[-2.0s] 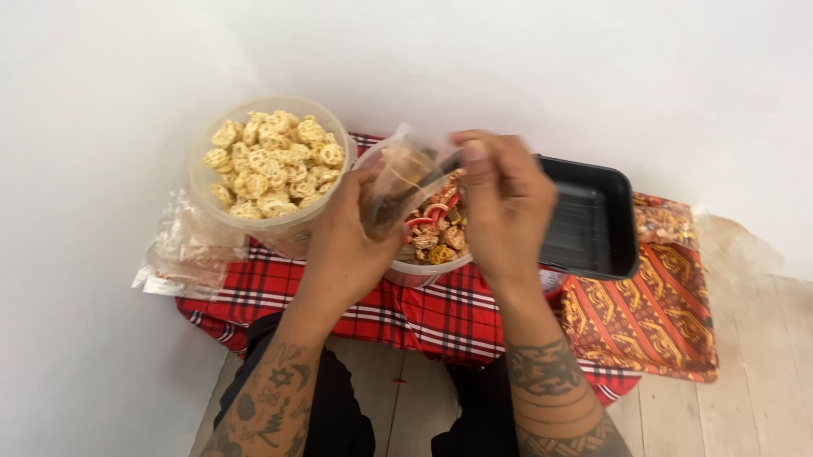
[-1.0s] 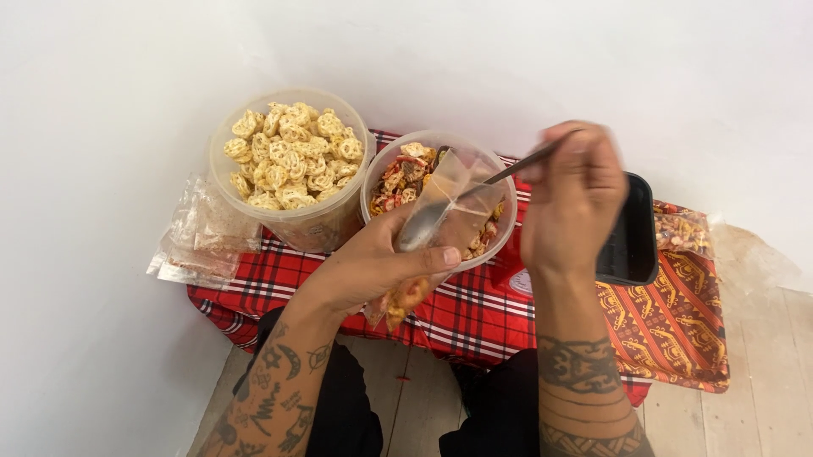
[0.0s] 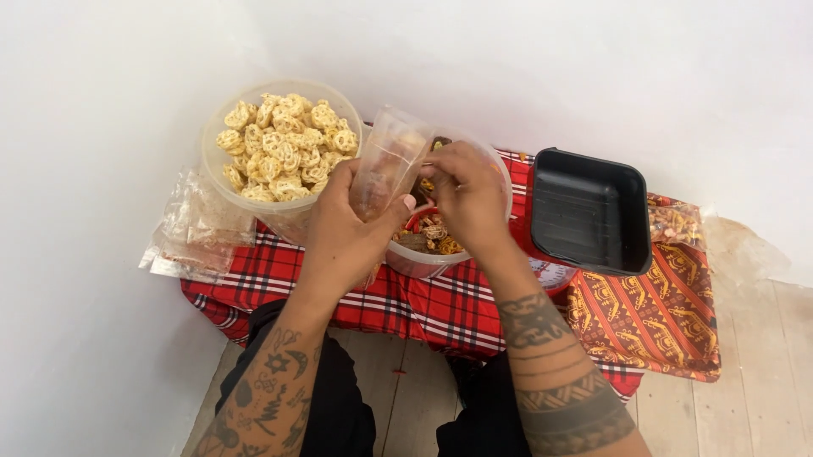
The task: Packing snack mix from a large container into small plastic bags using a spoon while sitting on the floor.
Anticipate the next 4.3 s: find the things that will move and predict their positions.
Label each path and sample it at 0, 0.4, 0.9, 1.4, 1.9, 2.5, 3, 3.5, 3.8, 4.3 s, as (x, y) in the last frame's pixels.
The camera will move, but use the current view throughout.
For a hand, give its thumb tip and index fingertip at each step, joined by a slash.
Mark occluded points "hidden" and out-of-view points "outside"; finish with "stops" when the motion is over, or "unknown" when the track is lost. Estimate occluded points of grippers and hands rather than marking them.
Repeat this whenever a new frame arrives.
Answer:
small clear plastic bag of snack mix: (386, 171) (381, 174) (399, 190) (466, 244) (440, 268) (462, 254) (597, 147) (601, 160) (613, 159) (614, 159)
left hand: (413, 203)/(382, 171) (410, 208)/(381, 178) (435, 227)/(400, 188) (501, 278)/(468, 235) (477, 298)/(459, 243) (507, 297)/(503, 231) (633, 170)/(595, 130) (630, 191)/(604, 157) (636, 190)/(605, 169) (636, 191)/(604, 172)
right hand: (425, 164)/(422, 167) (427, 155)/(420, 156) (488, 145)/(479, 176) (512, 209)/(492, 212) (499, 320)/(490, 270) (498, 299)/(493, 242) (638, 181)/(671, 162) (635, 189)/(637, 180) (639, 188)/(639, 182) (642, 194)/(639, 182)

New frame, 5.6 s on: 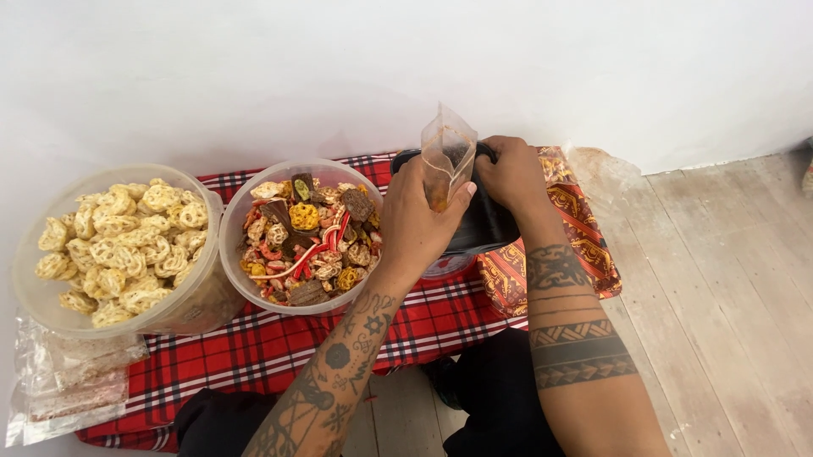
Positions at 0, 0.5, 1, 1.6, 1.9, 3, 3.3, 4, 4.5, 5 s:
small clear plastic bag of snack mix: (447, 159) (449, 159) (451, 161) (464, 179) (445, 176) (445, 176) (414, 187) (333, 414) outside outside
left hand: (475, 184)/(444, 168) (475, 190)/(441, 167) (468, 204)/(439, 167) (517, 223)/(459, 157) (365, 133)/(397, 124) (362, 162)/(388, 145) (440, 243)/(412, 188) (389, 440)/(285, 403) outside outside
right hand: (483, 161)/(476, 153) (491, 213)/(492, 187) (498, 235)/(495, 212) (549, 165)/(542, 140) (624, 135)/(587, 128) (550, 141)/(496, 125) (445, 164)/(415, 154) (358, 430)/(302, 398) outside outside

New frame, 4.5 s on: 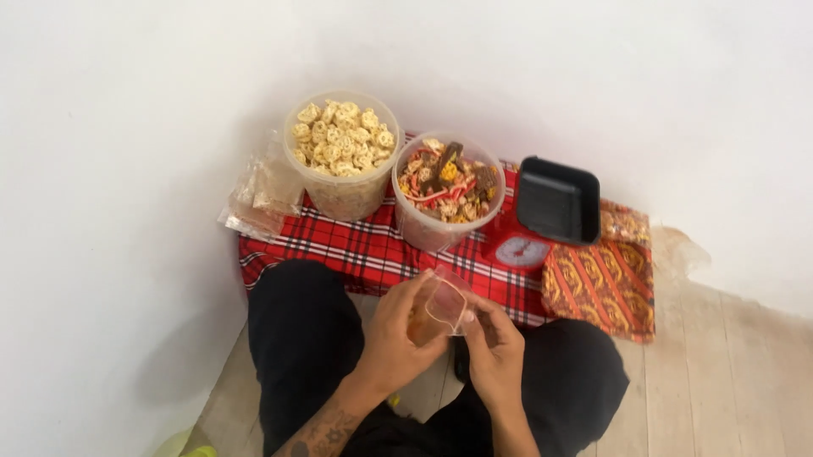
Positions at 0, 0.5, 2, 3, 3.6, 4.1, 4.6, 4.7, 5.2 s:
small clear plastic bag of snack mix: (437, 308) (436, 312) (394, 231) (393, 227) (402, 230) stops
metal spoon: hidden hidden hidden (461, 171) (457, 174) (470, 186) (425, 203) (421, 209) (416, 211)
left hand: (443, 336)/(432, 272) (438, 331)/(423, 273) (412, 242)/(393, 202) (418, 236)/(394, 203) (428, 247)/(402, 206) (417, 241)/(399, 204) stops
right hand: (466, 319)/(463, 296) (443, 349)/(476, 312) (437, 165)/(438, 161) (457, 167)/(452, 167) (463, 170)/(456, 169) (480, 180)/(470, 178) (430, 205)/(430, 195) (417, 216)/(419, 204) (415, 219)/(412, 206)

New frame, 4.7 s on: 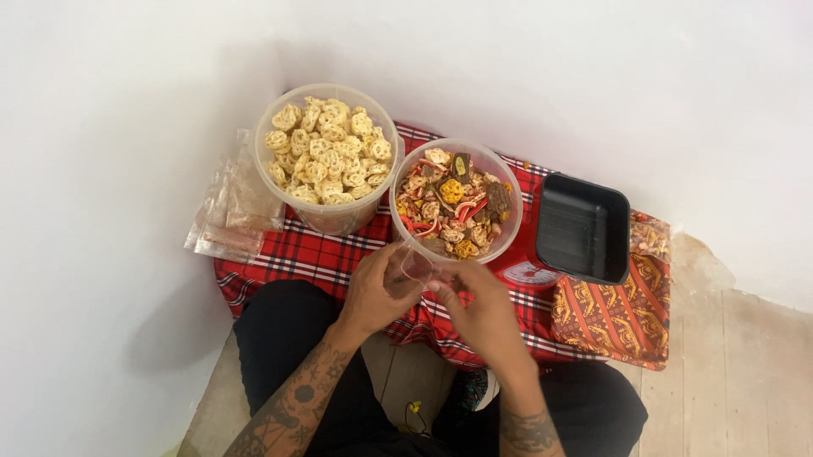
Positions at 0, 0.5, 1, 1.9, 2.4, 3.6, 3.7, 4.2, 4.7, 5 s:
metal spoon: (434, 275) (427, 275) (494, 235) (465, 234) (473, 243) (445, 266) (438, 268) (447, 272) (456, 268) (427, 278)
left hand: (425, 288)/(403, 244) (424, 291)/(407, 246) (417, 284)/(396, 241) (420, 282)/(399, 244) (422, 284)/(400, 243) (420, 289)/(403, 247) (420, 289)/(404, 248) (395, 280)/(384, 235) (363, 246)/(379, 244) (360, 244)/(378, 251)
right hand: (429, 285)/(433, 270) (426, 285)/(423, 271) (529, 247)/(520, 237) (483, 231)/(473, 224) (507, 236)/(498, 229) (461, 265)/(454, 258) (444, 271)/(442, 252) (483, 266)/(476, 255) (499, 273)/(492, 263) (458, 291)/(451, 282)

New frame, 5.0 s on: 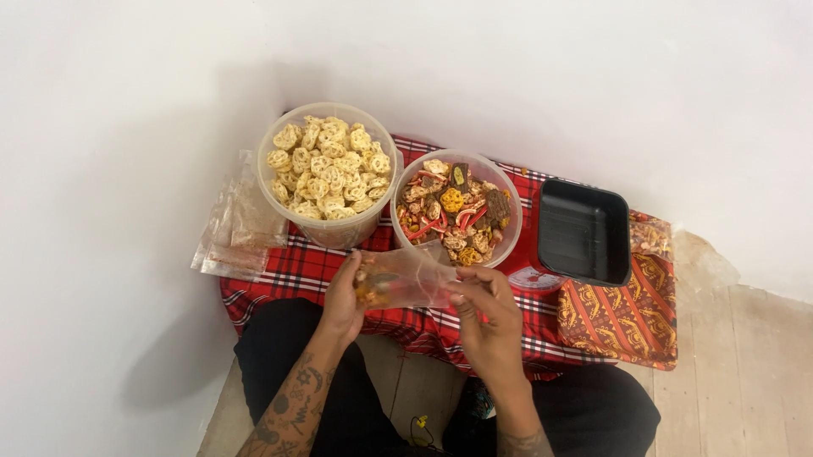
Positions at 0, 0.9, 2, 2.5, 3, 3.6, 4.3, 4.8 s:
small clear plastic bag of snack mix: (404, 281) (396, 278) (399, 281) (398, 280) (395, 281) (397, 281) (394, 285) (383, 269)
metal spoon: (422, 284) (450, 279) (447, 295) (446, 288) (438, 288) (429, 294) (415, 299) (522, 256)
left hand: (356, 255)/(375, 261) (353, 253)/(368, 260) (355, 253)/(373, 258) (355, 252)/(371, 259) (350, 253)/(368, 263) (355, 253)/(372, 264) (346, 254)/(365, 259) (337, 256)/(355, 259)
right hand: (453, 295)/(446, 287) (483, 295)/(478, 291) (482, 317)/(474, 300) (481, 309)/(473, 296) (473, 308)/(466, 296) (467, 315)/(451, 302) (443, 318)/(427, 306) (568, 297)/(568, 285)

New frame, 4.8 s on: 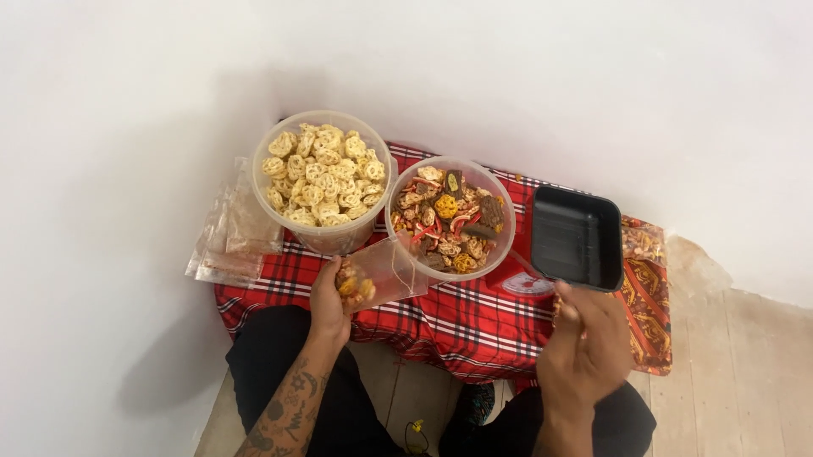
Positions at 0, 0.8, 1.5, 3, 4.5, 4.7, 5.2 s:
small clear plastic bag of snack mix: (380, 273) (384, 285) (550, 365) (639, 231) (632, 229) (662, 236) (573, 349)
metal spoon: (518, 259) (500, 268) stops
left hand: (333, 260)/(351, 263) (344, 258)/(352, 265) (499, 337)/(498, 300) (586, 258)/(552, 229) (625, 205)/(580, 211) (624, 202)/(569, 205) (493, 325)/(507, 307)
right hand: (564, 300)/(564, 288) (455, 305)/(473, 272) (519, 391)/(542, 347) (629, 309)/(646, 290) (632, 217)/(636, 200) (651, 223)/(662, 203) (512, 357)/(536, 326)

